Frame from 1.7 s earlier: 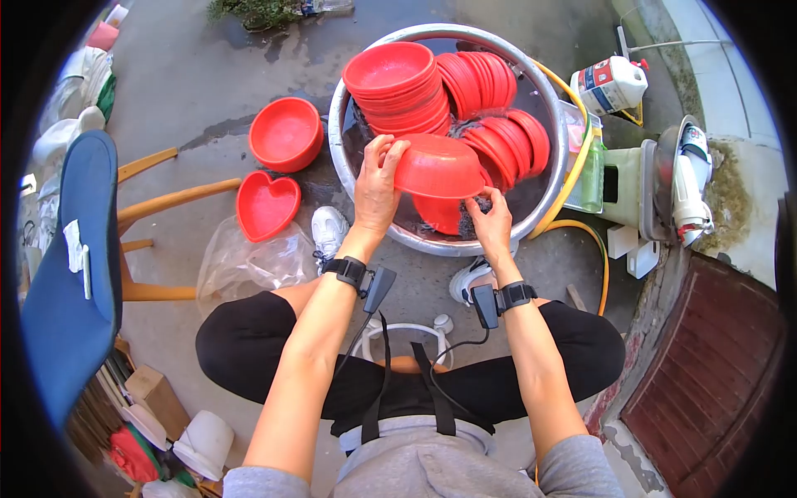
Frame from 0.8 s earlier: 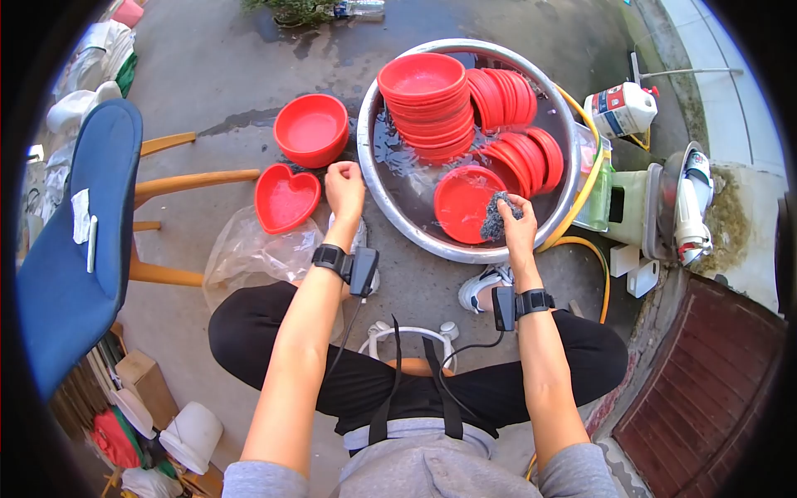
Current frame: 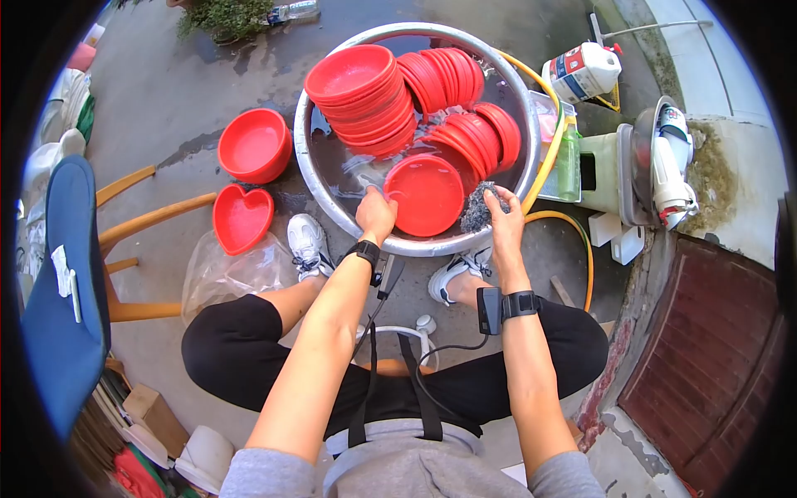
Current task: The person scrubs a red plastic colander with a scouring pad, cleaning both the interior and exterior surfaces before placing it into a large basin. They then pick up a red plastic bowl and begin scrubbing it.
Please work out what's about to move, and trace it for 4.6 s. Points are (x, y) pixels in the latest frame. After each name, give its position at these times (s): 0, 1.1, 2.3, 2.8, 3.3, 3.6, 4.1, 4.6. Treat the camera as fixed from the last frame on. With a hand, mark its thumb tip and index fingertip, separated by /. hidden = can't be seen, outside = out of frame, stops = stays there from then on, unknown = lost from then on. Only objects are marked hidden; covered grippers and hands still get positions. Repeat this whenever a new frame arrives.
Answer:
steel wool scouring pad: (479, 207) (473, 157) (347, 138) (391, 107) (330, 131) (357, 110) (353, 132) (364, 99)
red plastic colander: (423, 195) (411, 169) (334, 127) (359, 157) (338, 105) (322, 108) (333, 123) (249, 183)
left hand: (391, 202)/(376, 196) (368, 142)/(346, 122) (340, 147)/(330, 107) (356, 155)/(350, 112) (329, 113)/(333, 102) (297, 109)/(325, 90) (370, 157)/(369, 107) (359, 123)/(371, 89)
right hand: (486, 192)/(492, 187) (463, 156)/(481, 124) (343, 149)/(328, 120) (390, 122)/(386, 91) (336, 152)/(324, 87) (453, 64)/(484, 31) (425, 86)/(413, 83) (386, 116)/(399, 88)

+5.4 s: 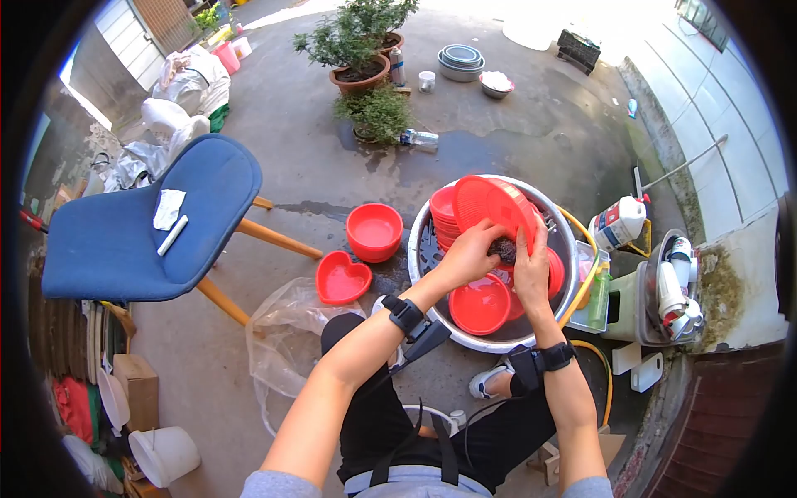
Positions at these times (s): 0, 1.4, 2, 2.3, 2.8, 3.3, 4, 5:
steel wool scouring pad: (503, 250) (452, 194) (455, 204) (389, 172) (345, 170) (360, 167) (421, 174) (478, 207)
red plastic colander: (494, 215) (508, 207) (527, 212) (489, 209) (389, 204) (384, 224) stops
red plastic colander: (479, 304) (479, 304) (479, 304) (479, 304) (479, 304) (477, 299) (482, 306) (550, 228)
left hand: (493, 259)/(507, 235) (455, 197)/(445, 181) (456, 206)/(448, 197) (388, 169)/(388, 169) (339, 166)/(345, 166) (355, 163)/(360, 162) (419, 169)/(421, 167) (478, 202)/(476, 197)
right hand: (517, 230)/(532, 210) (533, 225)/(567, 195) (564, 217)/(555, 206) (491, 235)/(494, 227) (396, 230)/(394, 225) (459, 300)/(462, 294) (468, 337)/(472, 332) (592, 240)/(581, 224)

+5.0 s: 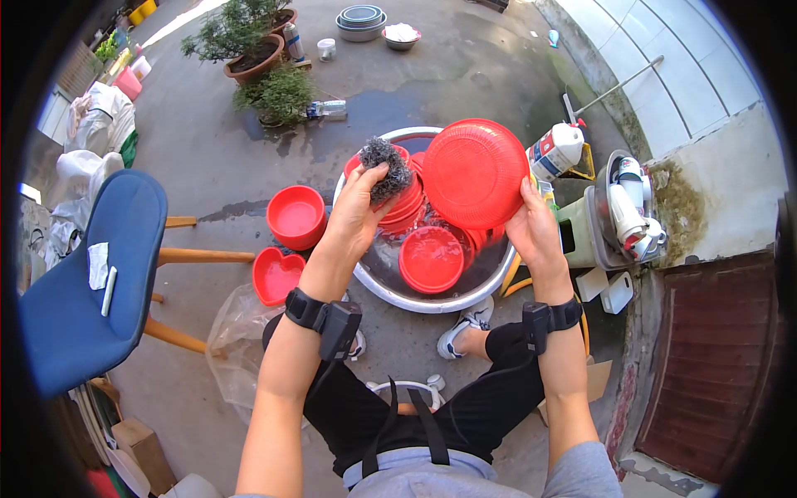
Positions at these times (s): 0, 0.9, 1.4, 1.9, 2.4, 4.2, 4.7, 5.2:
steel wool scouring pad: (385, 169) (368, 184) (380, 198) (391, 204) (396, 183) (373, 175) (392, 186) (406, 189)
red plastic colander: (476, 173) (441, 164) (457, 172) (458, 178) (461, 167) (300, 196) (297, 213) (297, 213)
left hand: (383, 164)/(382, 159) (355, 177)/(365, 170) (364, 190)/(380, 182) (379, 197)/(389, 189) (384, 176)/(393, 171) (358, 172)/(364, 165) (381, 184)/(389, 176) (395, 186)/(403, 182)
right hand: (526, 178)/(511, 163) (452, 227)/(441, 220) (466, 240)/(451, 229) (468, 243)/(453, 231) (467, 232)/(455, 219) (312, 224)/(299, 196) (414, 289)/(421, 274) (423, 286)/(423, 284)

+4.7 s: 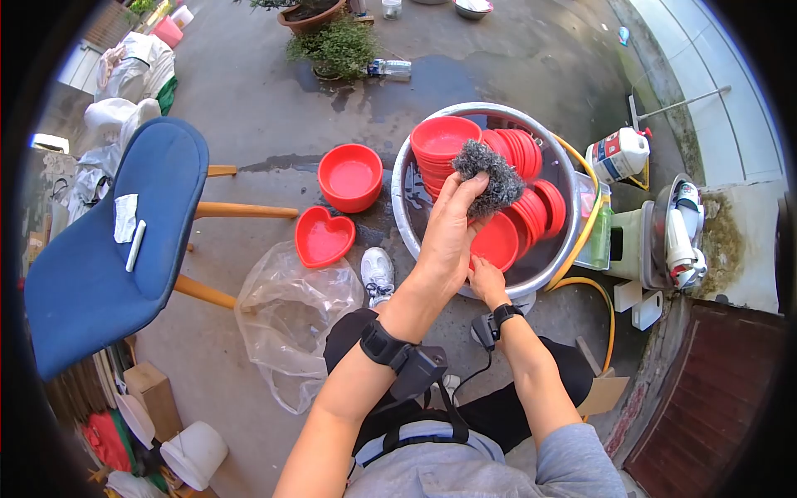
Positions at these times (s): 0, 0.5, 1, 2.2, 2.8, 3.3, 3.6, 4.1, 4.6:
steel wool scouring pad: (488, 178) (499, 183) (482, 183) (545, 197) (542, 194) (546, 198) (550, 210) (526, 188) (531, 199)
red plastic colander: (491, 242) (489, 249) (518, 214) (561, 193) stops
left hand: (479, 175)/(484, 166) (490, 179)/(495, 173) (479, 176)/(480, 172) (542, 217)/(556, 186) (541, 210)/(557, 188) (542, 208)/(558, 187) (550, 219)/(564, 201) (524, 193)/(531, 174) (533, 207)/(541, 185)
right hand: (464, 271)/(473, 257) (474, 270)/(475, 268) (540, 202)/(530, 203) (608, 206)/(590, 190) stops

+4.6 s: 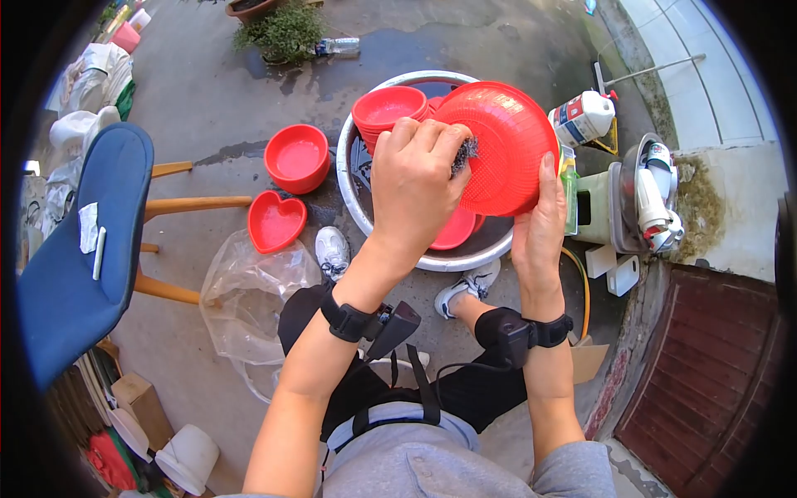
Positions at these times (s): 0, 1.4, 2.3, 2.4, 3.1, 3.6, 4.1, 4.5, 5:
steel wool scouring pad: (458, 152) (404, 137) (469, 125) (504, 141) (494, 153) (500, 174) (499, 167) (497, 166) (471, 177)
red plastic colander: (496, 148) (499, 112) (506, 129) (498, 129) (494, 125) (522, 142) (523, 152) (524, 158) (510, 155)
left hand: (462, 161)/(466, 135) (439, 127)/(417, 115) (495, 147)/(460, 94) (510, 172)/(484, 118) (452, 172)/(443, 126) (459, 169)/(456, 136) (460, 178)/(462, 141) (463, 178)/(465, 142) (446, 183)/(453, 142)
right hand: (552, 161)/(534, 145) (481, 188)/(471, 169) (512, 170)/(504, 151) (509, 170)/(497, 151) (476, 171)/(519, 129) (479, 181)/(500, 150) (486, 166)/(496, 142) (492, 167)/(504, 144) (473, 172)/(481, 152)

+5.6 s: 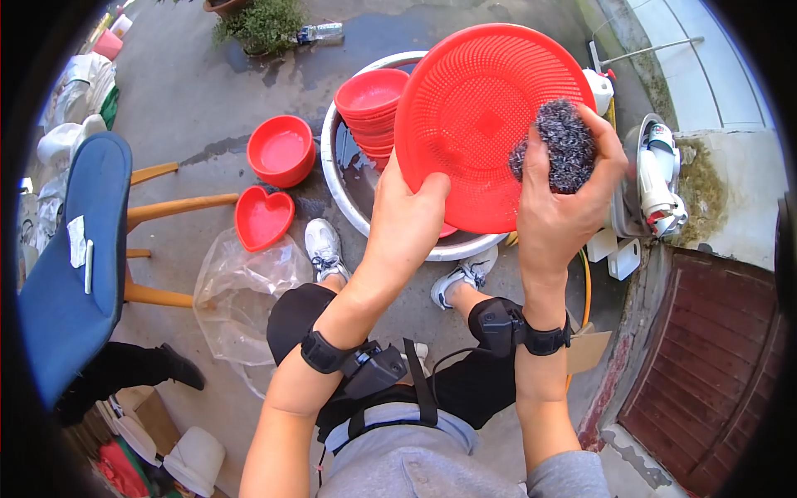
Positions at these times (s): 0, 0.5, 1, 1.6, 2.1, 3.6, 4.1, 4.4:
steel wool scouring pad: (557, 147) (491, 167) (498, 157) (501, 152) (479, 159) (481, 203) (453, 182) (432, 168)
red plastic colander: (493, 127) (498, 126) (507, 138) (506, 146) (500, 145) (443, 75) (504, 73) (505, 74)
left hand: (441, 185)/(440, 140) (451, 188)/(450, 135) (436, 184)/(445, 127) (438, 182)/(449, 133) (435, 182)/(443, 136) (410, 140)/(395, 105) (487, 187)/(454, 130) (427, 169)/(406, 138)
right hand: (533, 136)/(579, 112) (479, 157)/(483, 138) (476, 153)/(491, 132) (482, 146)/(495, 129) (469, 154)/(479, 138) (496, 136)/(496, 126) (499, 133)/(477, 124) (509, 131)/(484, 122)

